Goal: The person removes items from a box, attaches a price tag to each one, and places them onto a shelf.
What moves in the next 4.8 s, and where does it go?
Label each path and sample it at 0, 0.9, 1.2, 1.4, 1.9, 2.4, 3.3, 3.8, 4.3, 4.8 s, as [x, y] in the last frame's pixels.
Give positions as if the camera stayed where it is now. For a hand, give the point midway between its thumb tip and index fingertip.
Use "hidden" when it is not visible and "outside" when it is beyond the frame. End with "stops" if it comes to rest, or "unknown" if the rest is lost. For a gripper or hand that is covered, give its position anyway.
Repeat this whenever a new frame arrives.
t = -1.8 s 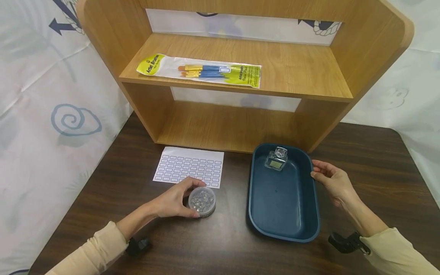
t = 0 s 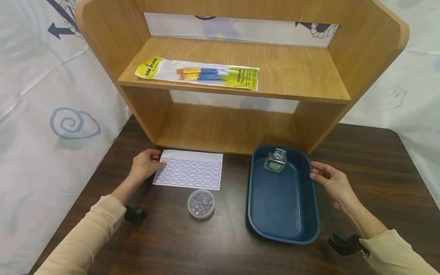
white sheet of blue-bordered labels: [189, 169] [188, 169] [188, 169] [189, 170] [189, 170] [188, 170] [190, 167] [198, 159] [204, 155] [209, 156]
left hand: [156, 159] [157, 159] [158, 160] [158, 160] [158, 160] [158, 160] [158, 157] [163, 151] [171, 149] [175, 149]
right hand: [302, 169] [304, 169] [311, 161] [295, 151] [222, 157] [219, 160] [218, 155] [228, 144] [207, 134] [180, 143]

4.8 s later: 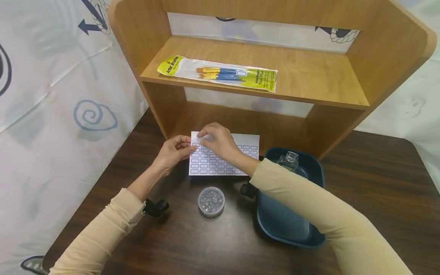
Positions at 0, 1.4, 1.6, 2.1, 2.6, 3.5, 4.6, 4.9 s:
white sheet of blue-bordered labels: [224, 154] [221, 161] [221, 162] [222, 162] stops

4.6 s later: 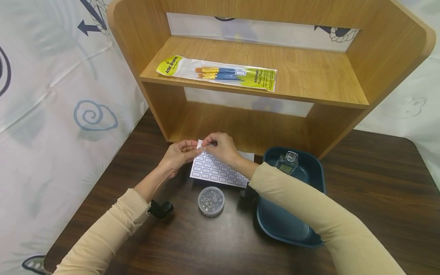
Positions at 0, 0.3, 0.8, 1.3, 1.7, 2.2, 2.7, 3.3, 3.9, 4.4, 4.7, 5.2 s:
white sheet of blue-bordered labels: [222, 164] [222, 165] [222, 165] [222, 166] [222, 166] [220, 166] [210, 167] [201, 169] stops
small blue-bordered price sticker: hidden hidden hidden [204, 148] [204, 148] [206, 144] [217, 141] [232, 154] [239, 167] [240, 182] [237, 185] [223, 201]
left hand: [195, 149] [195, 149] [194, 150] [195, 149] [195, 149] [192, 150] [179, 152] [169, 156] [200, 156] [232, 179] [227, 183] [213, 199]
right hand: [198, 147] [198, 147] [199, 147] [199, 147] [200, 147] [202, 144] [213, 141] [228, 153] [235, 166] [236, 179] [236, 182] [221, 202]

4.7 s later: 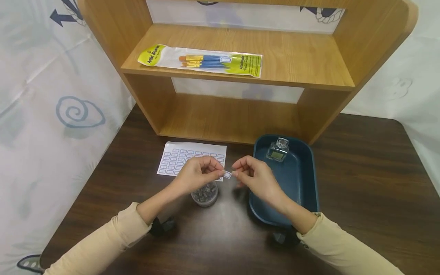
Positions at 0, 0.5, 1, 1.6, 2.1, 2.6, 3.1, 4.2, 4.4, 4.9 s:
small blue-bordered price sticker: [228, 175] [215, 192] [204, 202] [203, 205] [203, 205] [203, 205] [204, 205] hidden hidden hidden
left hand: [218, 174] [204, 190] [193, 205] [192, 207] [192, 207] [192, 207] [192, 206] [174, 180] [157, 148] [134, 109]
right hand: [227, 172] [213, 193] [203, 204] [203, 204] [203, 204] [204, 204] [203, 193] [204, 188] stops

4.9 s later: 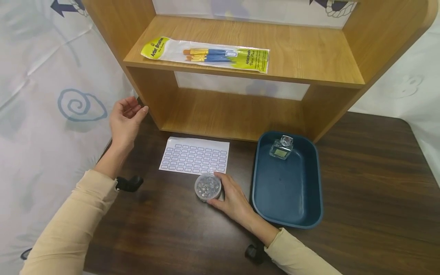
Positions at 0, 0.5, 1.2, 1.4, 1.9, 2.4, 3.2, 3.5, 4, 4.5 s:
clear round jar of metal tacks: [208, 188] [208, 188] [208, 189] [208, 190] [212, 187] [245, 167] [318, 64] [313, 58] [308, 57] [306, 58]
small blue-bordered price sticker: hidden hidden hidden hidden hidden hidden [312, 73] [306, 65] [302, 63] [300, 63]
left hand: [137, 104] [141, 96] stops
right hand: [206, 187] [206, 186] [206, 189] [205, 190] [210, 187] [245, 167] [319, 65] [314, 57] [308, 54] [307, 52]

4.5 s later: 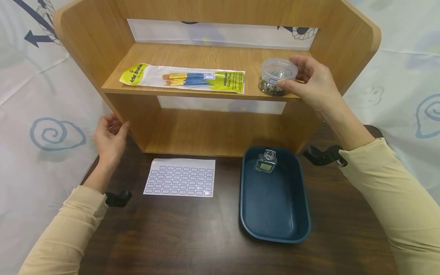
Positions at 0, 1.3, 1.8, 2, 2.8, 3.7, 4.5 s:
left hand: [120, 119] [119, 120] [119, 120] [120, 121] [157, 147] [246, 152] [261, 151]
right hand: [278, 71] [287, 68] [304, 83] [305, 116] [298, 161] [296, 166] [295, 167]

